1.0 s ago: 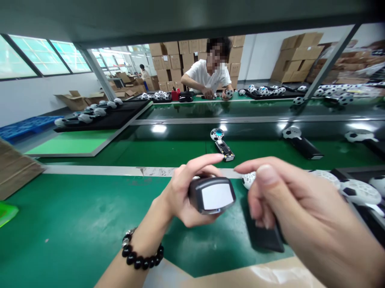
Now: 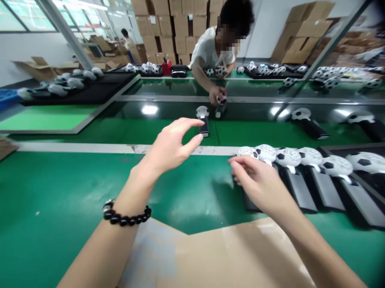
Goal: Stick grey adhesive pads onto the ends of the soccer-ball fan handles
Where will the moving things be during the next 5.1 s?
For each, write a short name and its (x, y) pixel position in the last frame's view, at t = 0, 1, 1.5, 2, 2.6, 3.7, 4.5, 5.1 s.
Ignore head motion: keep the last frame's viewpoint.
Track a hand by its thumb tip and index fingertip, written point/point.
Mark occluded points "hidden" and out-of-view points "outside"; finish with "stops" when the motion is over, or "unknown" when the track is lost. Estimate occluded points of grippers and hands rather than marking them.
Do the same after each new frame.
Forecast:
soccer-ball fan with black handle: (248, 172) hidden hidden (231, 153) (233, 167) (231, 167) (229, 168) (229, 164)
grey adhesive pad: hidden hidden hidden (270, 158) (257, 170) (254, 168) (246, 173) (232, 166)

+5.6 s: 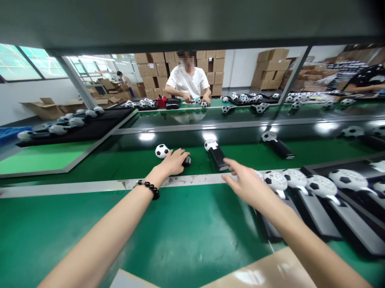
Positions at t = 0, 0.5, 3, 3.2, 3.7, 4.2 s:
soccer-ball fan with black handle: (266, 210) (259, 191) (198, 182) (205, 192) (208, 199) (207, 199)
soccer-ball fan with black handle: (171, 155) (188, 152) (281, 144) stops
grey adhesive pad: hidden hidden (228, 245) (221, 209) stops
left hand: (189, 161)/(190, 152) (185, 157)/(197, 147) (207, 190)/(197, 176) (204, 192)/(205, 183) (210, 192)/(210, 183) (216, 198)/(211, 184)
right hand: (225, 171)/(224, 157) (258, 222)/(253, 195) (210, 251)/(246, 248) (216, 208)/(234, 220) (223, 199)/(234, 214) (217, 201)/(234, 216)

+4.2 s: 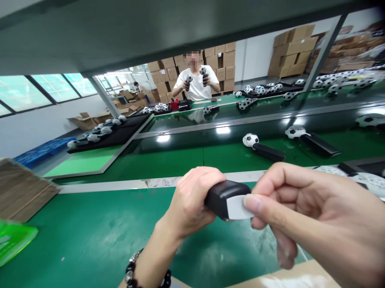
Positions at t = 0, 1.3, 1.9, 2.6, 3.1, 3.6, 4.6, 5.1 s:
soccer-ball fan with black handle: (225, 198) (230, 211) (219, 193) (235, 142) stops
soccer-ball fan with black handle: hidden hidden (192, 140) (199, 139) (216, 159) (257, 207) (238, 203) (239, 200)
soccer-ball fan with black handle: hidden hidden (203, 143) (212, 140) (229, 156) (268, 189) (258, 192) (258, 192)
grey adhesive pad: (239, 207) (244, 221) (228, 197) hidden hidden hidden hidden hidden
empty tan backing sheet: (286, 278) (286, 278) (286, 278) (286, 278) outside outside outside hidden
left hand: (234, 197)/(227, 183) (232, 198)/(230, 189) (227, 202)/(215, 161) (224, 122)/(215, 126) unknown
right hand: (234, 200)/(254, 217) (250, 179)/(256, 196) (214, 214)/(206, 184) (246, 238)/(238, 223) unknown

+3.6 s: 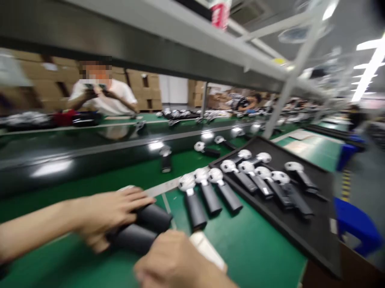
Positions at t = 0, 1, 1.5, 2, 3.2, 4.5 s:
soccer-ball fan with black handle: (129, 236) (130, 238) (130, 234) (130, 234) (130, 234) (101, 239)
grey adhesive pad: hidden hidden hidden hidden outside (92, 245)
empty tan backing sheet: (208, 252) outside outside hidden hidden hidden
left hand: (164, 219)/(170, 205) (130, 247)/(148, 226) outside outside outside (101, 253)/(115, 227)
right hand: (134, 277)/(146, 274) outside outside unknown

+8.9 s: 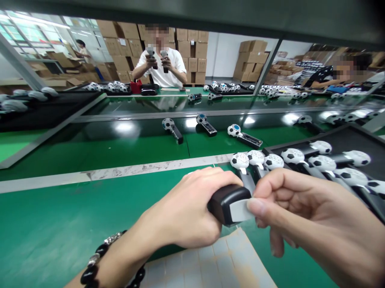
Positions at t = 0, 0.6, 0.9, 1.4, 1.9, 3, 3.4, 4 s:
soccer-ball fan with black handle: (227, 203) (226, 202) (226, 202) (225, 201) (225, 202) (207, 116) (248, 127) (248, 127)
soccer-ball fan with black handle: (173, 130) (173, 130) (173, 130) (173, 130) (173, 130) (173, 130) (227, 114) (188, 170)
soccer-ball fan with black handle: (206, 125) (206, 125) (206, 125) (206, 125) (206, 125) (240, 119) (250, 121) (228, 176)
left hand: (214, 219)/(241, 203) (215, 217)/(239, 202) (215, 216)/(239, 201) (214, 215)/(238, 202) (215, 214)/(237, 201) (183, 138)/(196, 139) (229, 134)/(230, 131) (214, 143)/(198, 139)
right hand: (238, 217)/(254, 215) (236, 210)/(253, 211) (233, 210)/(252, 208) (231, 209)/(249, 209) (240, 185)/(250, 194) (241, 126)/(243, 123) (260, 127)/(256, 126) (251, 230)/(243, 230)

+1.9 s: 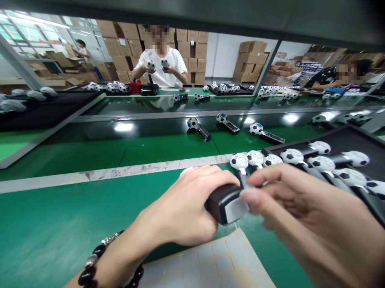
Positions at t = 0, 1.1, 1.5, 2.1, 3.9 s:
soccer-ball fan with black handle: (224, 202) (206, 116) (247, 127) stops
soccer-ball fan with black handle: (199, 129) (199, 129) (223, 118) (189, 171) hidden
soccer-ball fan with black handle: (227, 123) (239, 119) (249, 121) (227, 176) (227, 176)
left hand: (214, 214)/(236, 202) (182, 138)/(196, 140) (228, 135)/(229, 131) (213, 144)/(197, 140) unknown
right hand: (239, 186)/(248, 195) (240, 126)/(243, 123) (259, 127)/(256, 126) (250, 231)/(242, 231) (290, 224)/(287, 228)

